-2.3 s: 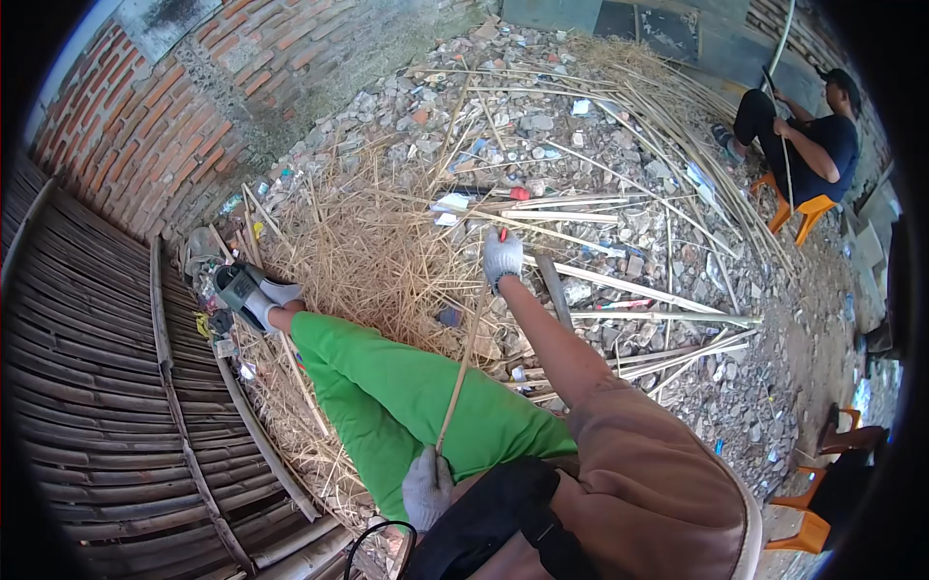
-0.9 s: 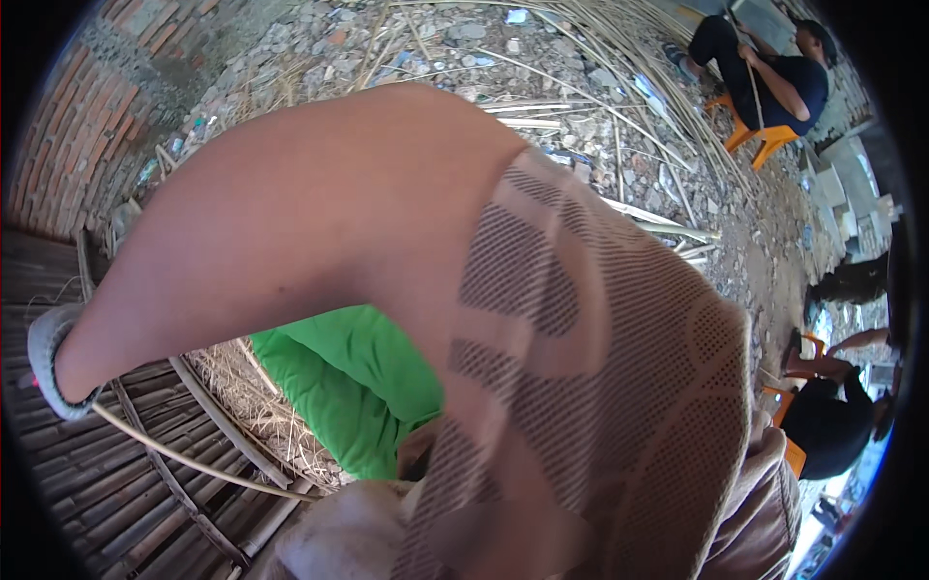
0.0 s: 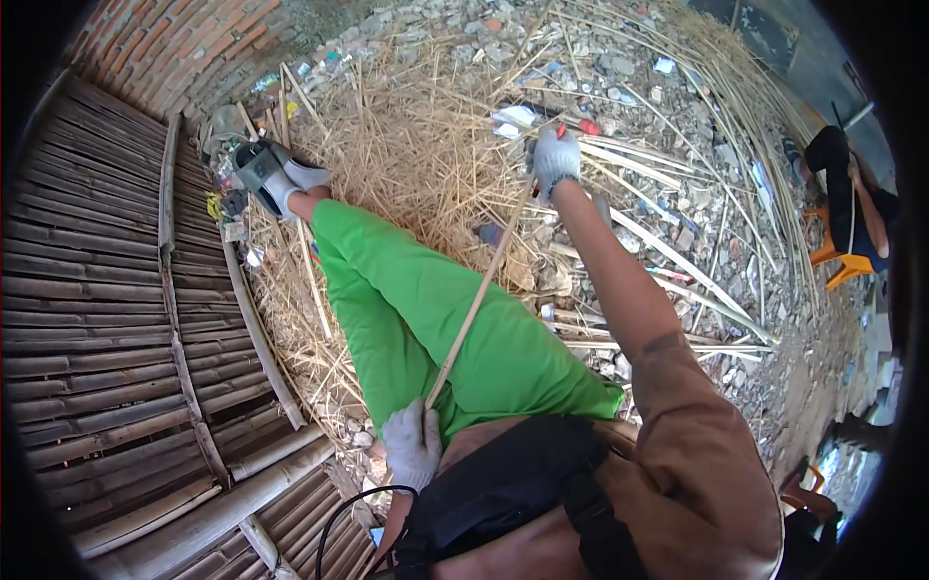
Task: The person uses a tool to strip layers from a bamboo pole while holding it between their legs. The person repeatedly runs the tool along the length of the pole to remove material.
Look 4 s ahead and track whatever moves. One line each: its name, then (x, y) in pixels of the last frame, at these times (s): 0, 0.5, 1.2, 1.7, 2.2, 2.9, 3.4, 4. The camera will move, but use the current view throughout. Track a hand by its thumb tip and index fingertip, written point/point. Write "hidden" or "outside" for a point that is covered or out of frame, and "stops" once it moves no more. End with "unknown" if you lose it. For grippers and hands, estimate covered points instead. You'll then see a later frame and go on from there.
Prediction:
thin bamboo stick: (473, 310) (484, 302) (480, 306) (452, 290) (453, 312) (449, 308) (438, 330) (434, 333)
red utility knife: (557, 138) (590, 169) (565, 131) (547, 181) (524, 241) (477, 283) (475, 281) (514, 184)
left hand: (435, 417)/(419, 400) (427, 402)/(425, 405) (421, 431)/(431, 443) (433, 388)/(438, 377) (451, 377)/(451, 360) (449, 339)/(454, 348) (425, 412)/(424, 410) (402, 491)/(405, 496)
right hand: (544, 125)/(537, 134) (583, 153)/(574, 159) (553, 114)/(547, 136) (594, 223)/(594, 222) (521, 251)/(522, 249) (469, 291)/(489, 287) (465, 291)/(486, 288) (500, 182)/(519, 194)

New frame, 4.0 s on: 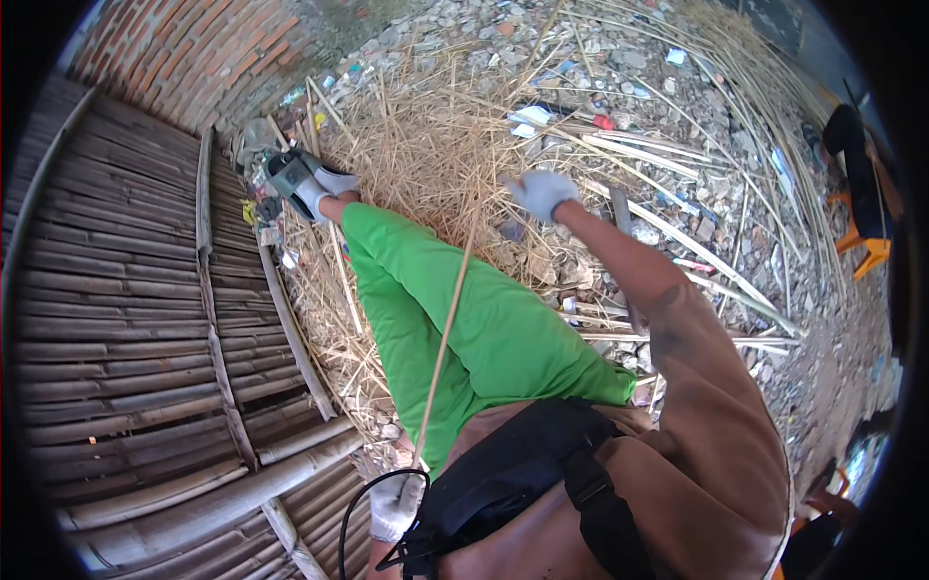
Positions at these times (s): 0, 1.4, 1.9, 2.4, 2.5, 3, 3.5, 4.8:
thin bamboo stick: (449, 326) (448, 330) (439, 346) (445, 340) (450, 326) (457, 298) (451, 320) (395, 281)
red utility knife: (520, 183) (480, 277) (476, 259) (509, 191) (495, 216) (479, 274) (478, 273) (472, 196)
left hand: (417, 477)/(420, 483) (438, 410)/(438, 412) (424, 471)/(424, 473) (435, 447)/(437, 457) (439, 416)/(441, 429) (459, 322)/(463, 334) (441, 408)/(441, 423) (410, 347)/(420, 356)
right hand: (505, 182)/(526, 191) (464, 284)/(498, 289) (461, 264)/(490, 269) (493, 191)/(514, 204) (483, 218)/(500, 233) (464, 282)/(498, 284) (462, 280)/(496, 286) (451, 207)/(472, 210)

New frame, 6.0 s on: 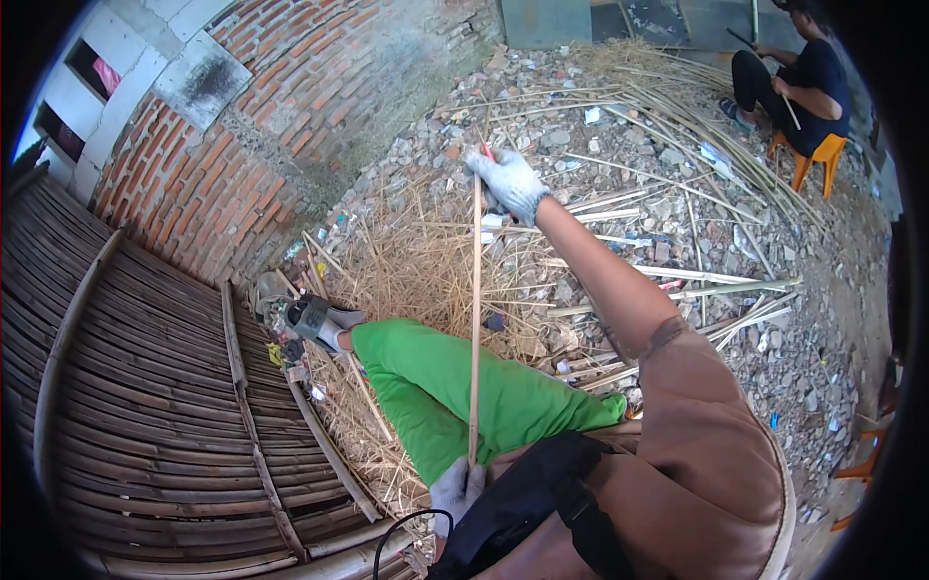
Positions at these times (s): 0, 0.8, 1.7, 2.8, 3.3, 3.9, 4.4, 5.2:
thin bamboo stick: (476, 326) (450, 304) (429, 341) (405, 315) (399, 323) (447, 293) (457, 305) (421, 325)
red utility knife: (489, 157) (447, 169) (416, 252) (395, 260) (393, 280) (444, 186) (458, 192) (414, 277)
left hand: (479, 469)/(474, 465) (469, 401)/(474, 408) (445, 387)/(446, 375) (418, 369)/(432, 361) (412, 377)/(432, 373) (450, 392)/(472, 392) (457, 396)/(479, 390) (423, 360)/(439, 353)
right hand: (465, 159)/(468, 174) (419, 177)/(434, 192) (390, 263)/(406, 274) (377, 274)/(398, 281) (377, 294)/(397, 300) (423, 194)/(440, 208) (438, 197)/(454, 208) (399, 292)/(421, 303)

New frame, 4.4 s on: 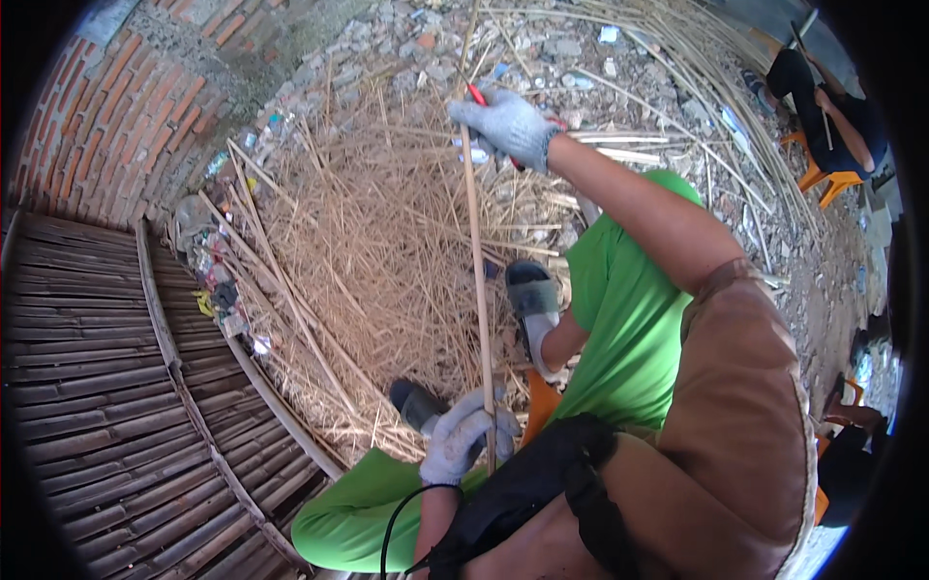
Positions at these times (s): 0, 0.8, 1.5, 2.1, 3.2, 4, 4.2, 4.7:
thin bamboo stick: (479, 283) (428, 317) (429, 315) (486, 284) (391, 327) (399, 317) (407, 317) (426, 288)
red utility knife: (482, 101) (416, 240) (424, 267) (491, 91) (427, 300) (437, 340) (427, 304) (430, 209)
left hand: (483, 413)/(499, 390) (438, 375)/(451, 350) (444, 393)/(454, 366) (484, 410)/(495, 392) (412, 379)/(429, 367) (422, 381)/(439, 371) (427, 383)/(444, 373) (453, 403)/(461, 397)
right hand: (451, 105)/(469, 124) (392, 268)/(423, 278) (406, 291)/(430, 294) (459, 100)/(471, 118) (419, 314)/(442, 299) (436, 356)/(451, 332) (423, 320)/(446, 301) (419, 220)/(442, 214)

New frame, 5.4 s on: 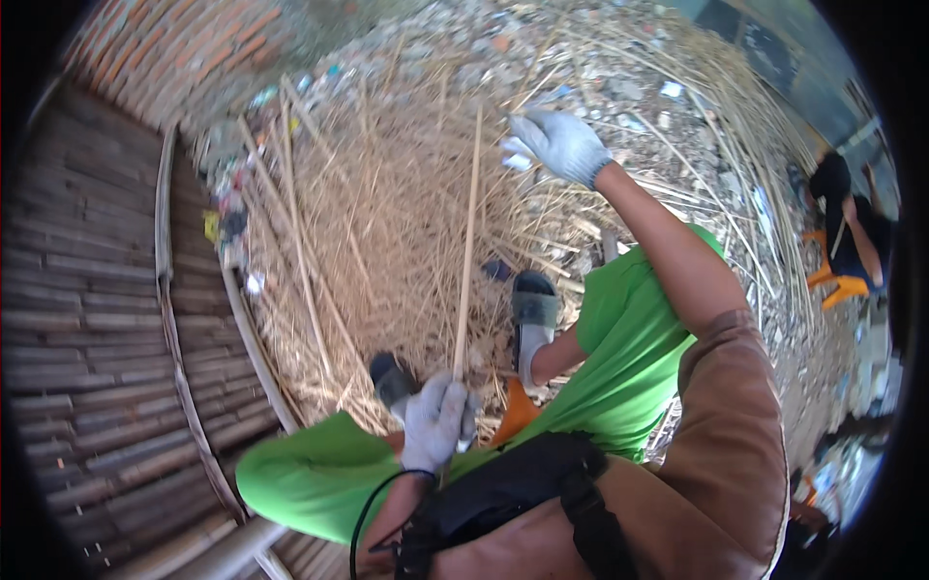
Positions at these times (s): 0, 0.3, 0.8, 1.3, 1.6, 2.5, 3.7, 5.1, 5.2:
thin bamboo stick: (464, 297) (438, 308) (448, 295) (470, 283) (489, 281) (461, 353) (439, 351) (447, 367) (447, 367)
red utility knife: (523, 120) (467, 271) (470, 245) (505, 148) (564, 88) (498, 203) (513, 187) (467, 274) (487, 231)
left hand: (460, 386)/(465, 382) (440, 366)/(452, 359) (449, 369)/(461, 372) (458, 402)/(459, 398) (467, 409)/(467, 403) (464, 303)/(485, 301) (436, 337)/(454, 329) (448, 337)/(459, 337) (448, 339)/(459, 337)
right hand: (514, 123)/(532, 141) (449, 284)/(482, 277) (455, 256)/(491, 252) (495, 154)/(514, 161) (551, 82)/(555, 108) (472, 222)/(474, 245) (500, 206)/(514, 195) (454, 272)/(479, 277) (468, 237)/(492, 250)

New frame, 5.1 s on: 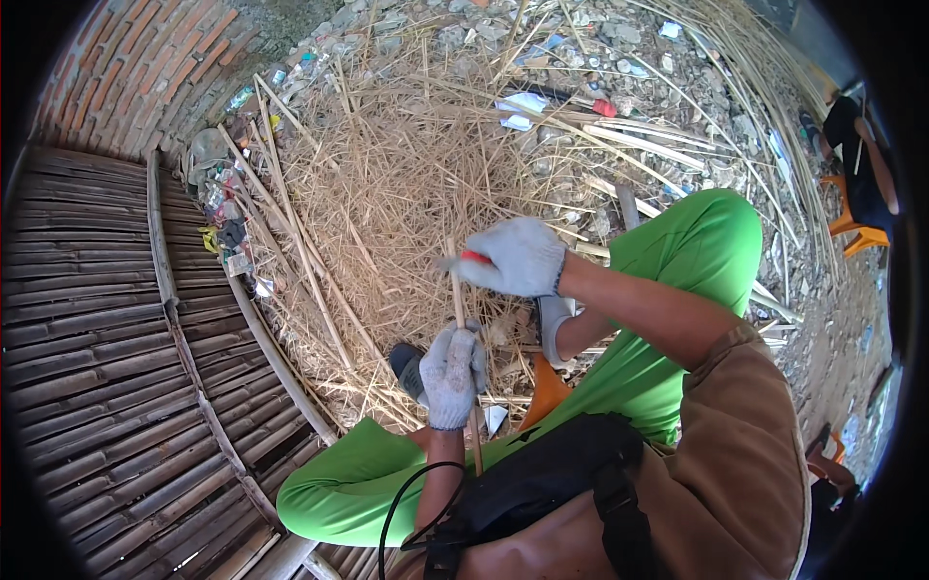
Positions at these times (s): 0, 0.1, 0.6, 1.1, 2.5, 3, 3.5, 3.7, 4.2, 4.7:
thin bamboo stick: (466, 362) (465, 362) (465, 361) (475, 356) hidden (400, 414) (483, 308) (473, 302) (470, 321) (478, 300)
red utility knife: (475, 258) (491, 208) (489, 216) (483, 234) (251, 212) (218, 197) (494, 123) (494, 133) (469, 178) (479, 138)
left hand: (462, 332)/(475, 327) (463, 334)/(475, 329) (463, 336)/(471, 327) (476, 336)/(474, 326) (679, 435)/(693, 360) (659, 536)/(706, 494) (499, 377)/(492, 349) (480, 356)/(492, 341) (473, 374)/(489, 360) (480, 386)/(501, 370)
right hand: (460, 259)/(489, 258) (470, 218)/(500, 227) (470, 229)/(490, 234) (463, 252)/(483, 263) (265, 241)/(286, 237) (298, 215)/(298, 189) (462, 121)/(472, 139) (463, 142)/(479, 153) (446, 193)/(458, 204) (450, 151)/(462, 163)

